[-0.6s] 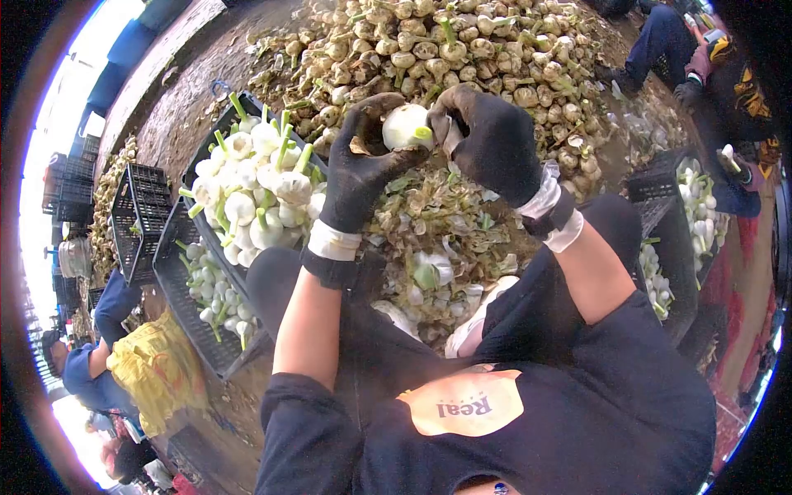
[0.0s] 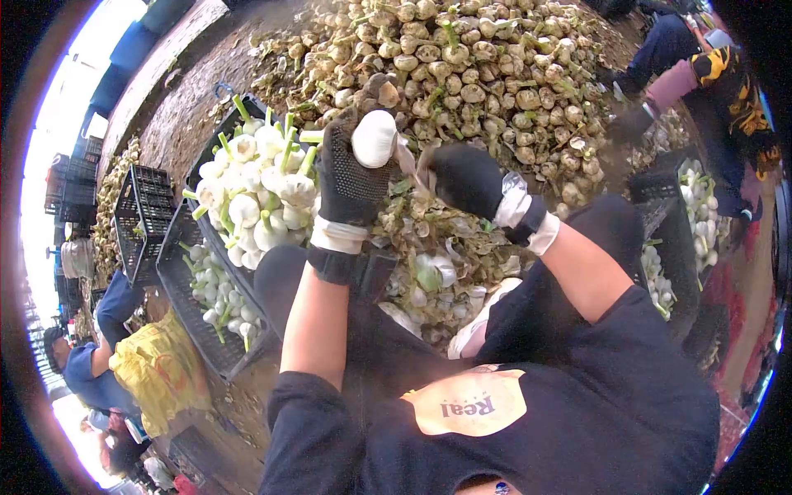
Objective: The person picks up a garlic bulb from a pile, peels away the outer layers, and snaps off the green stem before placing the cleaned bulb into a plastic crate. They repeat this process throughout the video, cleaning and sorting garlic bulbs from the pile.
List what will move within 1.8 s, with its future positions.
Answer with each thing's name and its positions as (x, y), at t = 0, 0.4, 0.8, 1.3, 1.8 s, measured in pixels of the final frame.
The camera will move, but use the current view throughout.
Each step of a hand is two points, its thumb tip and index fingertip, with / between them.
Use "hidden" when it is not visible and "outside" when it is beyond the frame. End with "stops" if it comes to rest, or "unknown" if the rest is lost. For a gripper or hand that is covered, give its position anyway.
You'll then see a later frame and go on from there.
white garlic bulb with green stem: (374, 139) (367, 136) (363, 136) (232, 164) hidden
small knife: (424, 177) (416, 153) (402, 163) (423, 195) hidden
left hand: (390, 143)/(377, 114) (382, 142)/(352, 113) (353, 128)/(339, 103) (244, 161)/(209, 158) (243, 132)/(218, 124)
right hand: (425, 174)/(424, 168) (395, 144)/(397, 128) (385, 163)/(384, 152) (426, 208)/(411, 193) (376, 129)/(387, 118)

